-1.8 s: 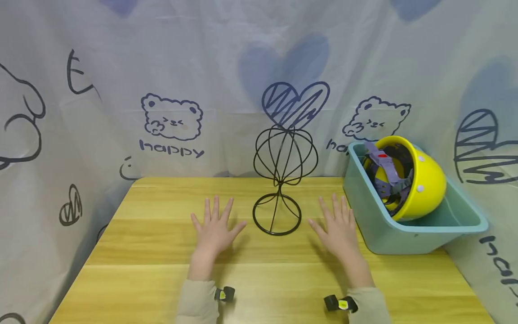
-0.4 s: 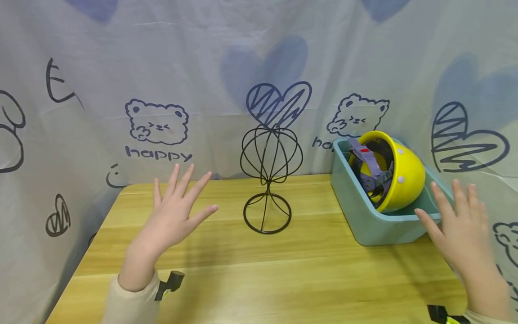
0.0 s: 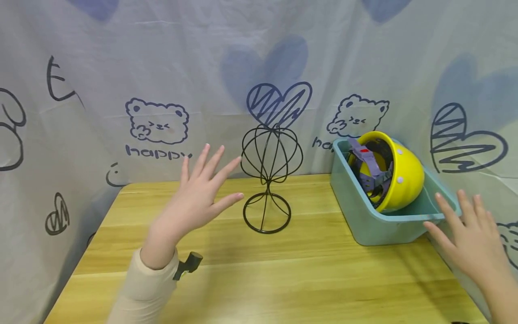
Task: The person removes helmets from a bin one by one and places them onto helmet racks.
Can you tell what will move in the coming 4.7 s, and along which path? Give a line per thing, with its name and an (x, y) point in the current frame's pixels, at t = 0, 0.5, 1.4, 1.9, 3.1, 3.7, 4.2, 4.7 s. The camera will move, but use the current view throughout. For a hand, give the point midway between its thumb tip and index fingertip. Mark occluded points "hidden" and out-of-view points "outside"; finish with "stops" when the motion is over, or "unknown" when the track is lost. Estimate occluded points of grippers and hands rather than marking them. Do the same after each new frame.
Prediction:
right hand: (420, 205) (410, 215) (404, 214) stops

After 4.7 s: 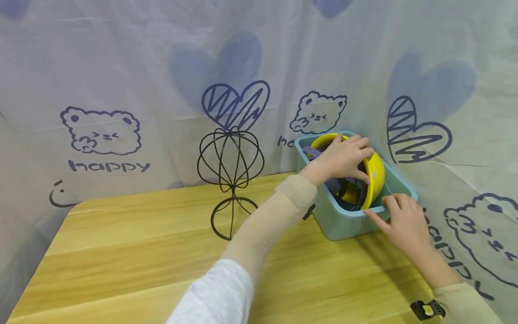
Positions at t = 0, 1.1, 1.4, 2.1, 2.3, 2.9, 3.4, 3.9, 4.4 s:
yellow hard hat: (350, 173) (347, 172) (341, 171) (340, 171) (340, 171) (346, 168) (351, 160) (349, 158) (349, 139)
left hand: (362, 171) (357, 156) (357, 151) (356, 142) (356, 141) (361, 134) (355, 119) (341, 117) (325, 106)
right hand: (367, 206) (366, 207) (366, 208) (362, 213) (361, 213) (357, 215) (358, 213) (355, 213) (353, 212)

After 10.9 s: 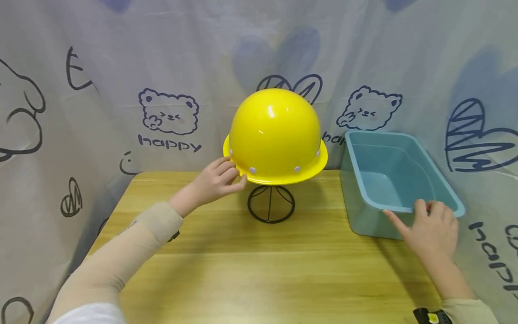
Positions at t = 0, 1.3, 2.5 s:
left hand: (240, 173) (233, 166) (217, 164)

